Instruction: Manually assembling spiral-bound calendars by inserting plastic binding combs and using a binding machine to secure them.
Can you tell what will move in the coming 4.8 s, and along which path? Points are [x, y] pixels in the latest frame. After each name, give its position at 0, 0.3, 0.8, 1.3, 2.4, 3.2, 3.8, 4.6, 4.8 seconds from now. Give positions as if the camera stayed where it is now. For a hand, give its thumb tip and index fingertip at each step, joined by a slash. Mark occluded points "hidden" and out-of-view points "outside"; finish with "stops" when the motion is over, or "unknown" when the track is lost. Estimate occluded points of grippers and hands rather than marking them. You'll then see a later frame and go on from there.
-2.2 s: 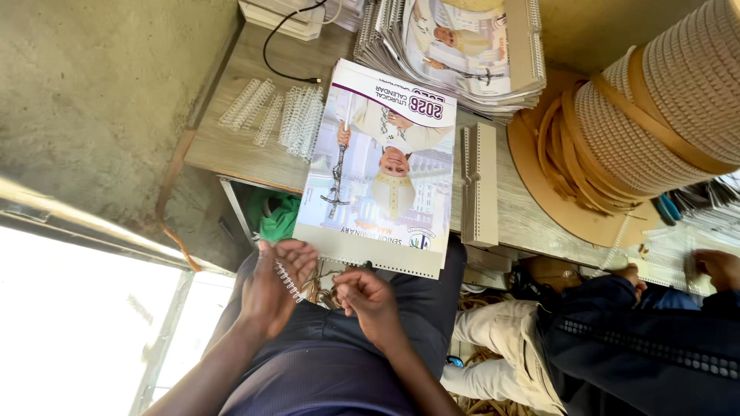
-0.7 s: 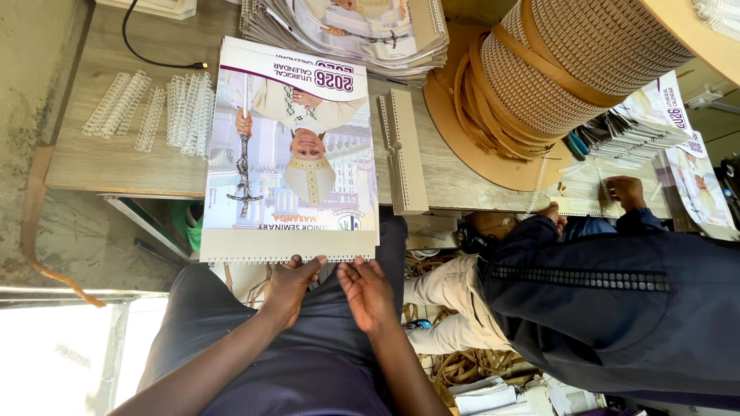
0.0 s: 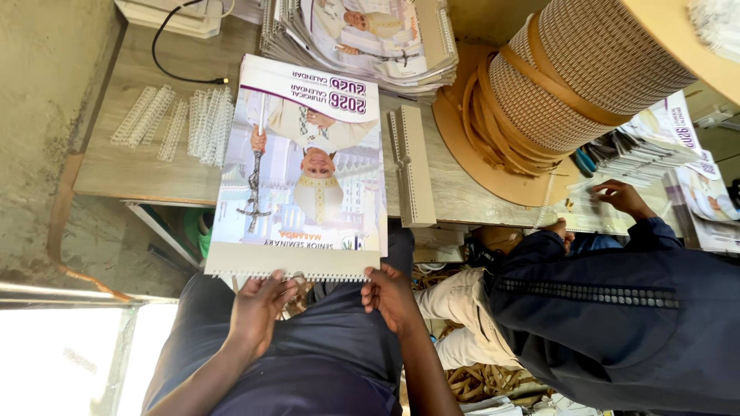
2026 liturgical calendar with cardboard header: [303, 177] [299, 185] [296, 195] [301, 191] [352, 160] [367, 32] [378, 31] stops
2026 liturgical calendar: [310, 76] [310, 76] [310, 76] [310, 76] [310, 76] [310, 76] [310, 76] [301, 161] [302, 161]
white binding comb: [334, 277] [327, 293] [318, 306] [363, 282] [477, 149] outside outside hidden hidden
left hand: [278, 275]/[274, 282] [274, 278]/[281, 279] [275, 283]/[284, 284] [305, 282]/[316, 279] [245, 128]/[256, 106] outside outside [228, 271]/[230, 251] [228, 265]/[233, 244]
right hand: [366, 270]/[367, 273] [358, 286]/[360, 291] [348, 302]/[344, 306] [337, 288]/[325, 274] [457, 182]/[451, 164] [435, 7]/[433, 4] [404, 45]/[398, 34] [271, 259]/[266, 216] [270, 256]/[266, 214]

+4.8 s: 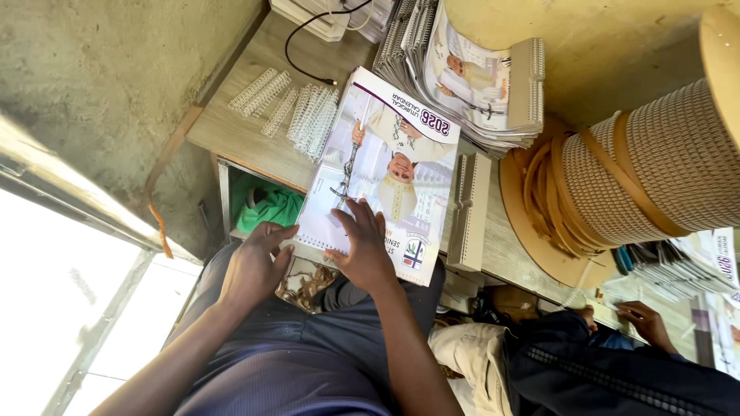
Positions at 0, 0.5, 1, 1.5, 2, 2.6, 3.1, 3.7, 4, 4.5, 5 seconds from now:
punched grey cardboard strip: hidden hidden [484, 203] [479, 207] [450, 208] [388, 243] [365, 254] [362, 257] stops
left hand: [288, 249]/[297, 230] [329, 282]/[338, 264] [332, 277]/[342, 275] [332, 278]/[341, 273] [338, 287]/[346, 286] [346, 269]/[373, 222] [339, 270]/[366, 237] [334, 270]/[364, 239] [331, 273]/[363, 240] [305, 169]/[302, 175] [270, 118]/[255, 115]
right hand: [324, 253]/[333, 213] [373, 240]/[361, 220] [464, 249]/[465, 236] [478, 262]/[469, 256] [504, 275]/[498, 271] [441, 281]/[435, 281] [402, 287]/[419, 259] [395, 287]/[404, 259] [395, 287]/[403, 261] [428, 287]/[443, 266] [444, 302]/[449, 285]

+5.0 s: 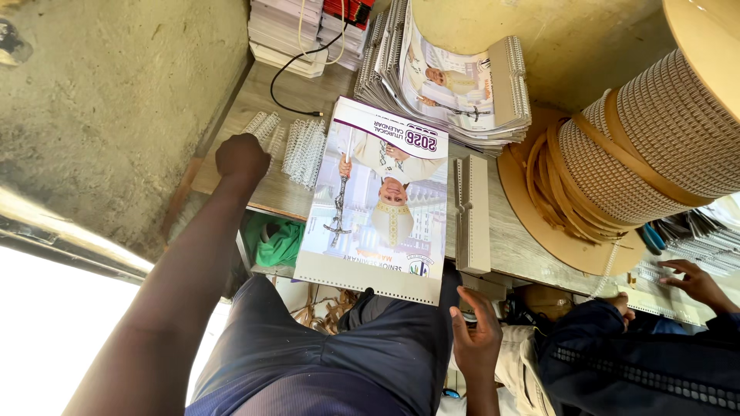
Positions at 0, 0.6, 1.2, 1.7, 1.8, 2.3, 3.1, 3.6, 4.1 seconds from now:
left hand: [267, 157]/[253, 156] [262, 152]/[250, 141] [262, 150]/[260, 156] [237, 148]/[240, 153] [259, 162]/[244, 163] [254, 166]/[246, 164] [274, 158]/[261, 160] [271, 165]/[260, 164] [237, 146]/[241, 153]
right hand: [455, 309]/[459, 291] [450, 311]/[447, 297] [452, 314]/[448, 303] [452, 314]/[447, 303] [453, 315]/[448, 304] [453, 316]/[448, 305] [453, 316]/[448, 307] [452, 316]/[446, 306] [447, 314]/[441, 304]

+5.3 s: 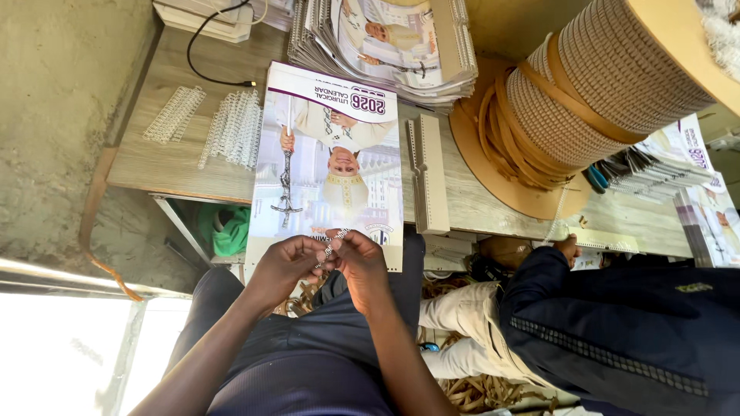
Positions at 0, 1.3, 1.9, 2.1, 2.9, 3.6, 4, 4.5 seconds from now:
white binding comb: [328, 250] [316, 266] [312, 269] [336, 258] [279, 268] stops
white binding comb: [325, 254] [321, 258] [311, 258] [261, 231] [233, 265] [242, 266] [228, 283] [369, 283]
left hand: [324, 257]/[327, 251] [315, 237]/[329, 237] [310, 237]/[312, 236] [271, 232]/[266, 226] [272, 262]/[270, 271] [268, 261]/[258, 280] [191, 259]/[231, 256] [326, 293]/[345, 295]
right hand: [334, 240]/[328, 236] [323, 261]/[316, 264] [315, 262]/[314, 268] [339, 252]/[332, 242] [292, 270]/[293, 264] [321, 273]/[327, 275] [292, 303]/[290, 291] [363, 283]/[358, 275]

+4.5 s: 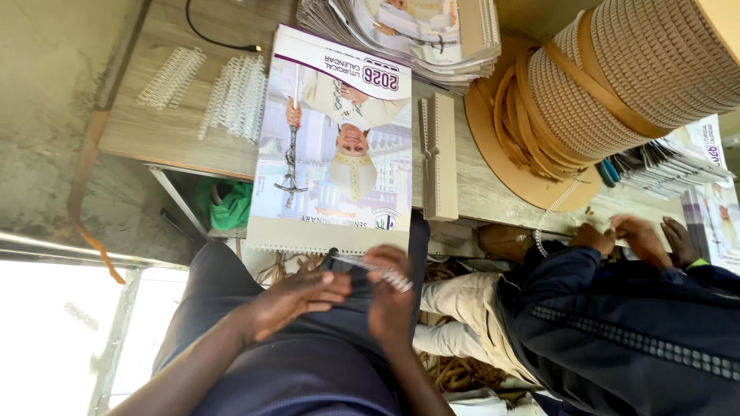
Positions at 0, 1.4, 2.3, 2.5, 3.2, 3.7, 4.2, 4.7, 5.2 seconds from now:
2026 liturgical calendar: [335, 143] [335, 143] [338, 159] [335, 167] [328, 172] [339, 179] [378, 188] [408, 88] outside
punched grey cardboard strip: [328, 237] [328, 237] [329, 246] [316, 259] [296, 259] [353, 258] [465, 270] [506, 88] outside
white binding comb: [287, 248] [287, 248] [280, 257] [262, 267] [237, 262] [304, 285] [451, 307] hidden hidden
white binding comb: [376, 270] [367, 255] [369, 264] [356, 280] [344, 288] [405, 262] [504, 241] [499, 134] [494, 27]
left hand: [330, 277]/[348, 279] [348, 252]/[343, 268] [306, 253]/[299, 266] [299, 258]/[303, 263] [282, 260]/[280, 268] [348, 260]/[367, 279] [283, 108]/[250, 56] [331, 51]/[329, 30] outside
right hand: [370, 269]/[365, 261] [383, 261]/[387, 261] [394, 261]/[398, 263] [380, 274]/[380, 277] [392, 284]/[371, 253] [381, 259]/[377, 267] [462, 253]/[467, 247] [508, 77]/[505, 77] outside

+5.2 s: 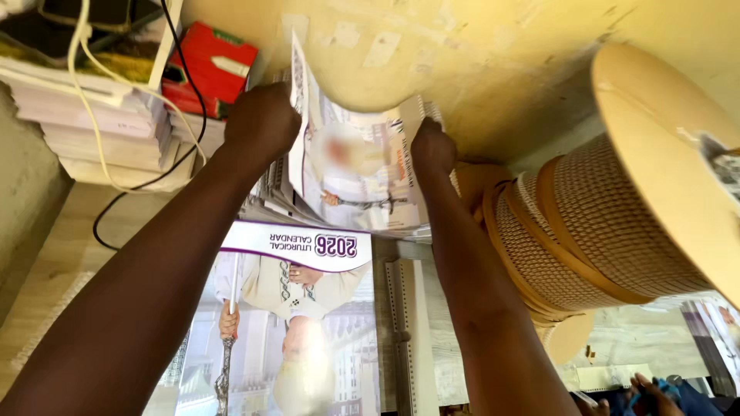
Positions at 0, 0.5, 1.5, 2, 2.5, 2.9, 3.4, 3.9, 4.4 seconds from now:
2026 liturgical calendar: [364, 162] [370, 168] [366, 218] stops
2026 liturgical calendar, punched pages: [289, 335] [289, 335] [291, 347] [291, 351] [288, 357] [295, 340] [292, 343] stops
punched grey cardboard strip: [421, 156] [426, 159] [422, 215] stops
white binding comb: [455, 245] [435, 131] [430, 184] stops
left hand: [291, 116]/[285, 109] [304, 119]/[279, 96] outside outside outside outside outside outside outside
right hand: [427, 132]/[429, 130] [432, 153]/[444, 133] outside outside/[252, 413] outside outside outside outside outside

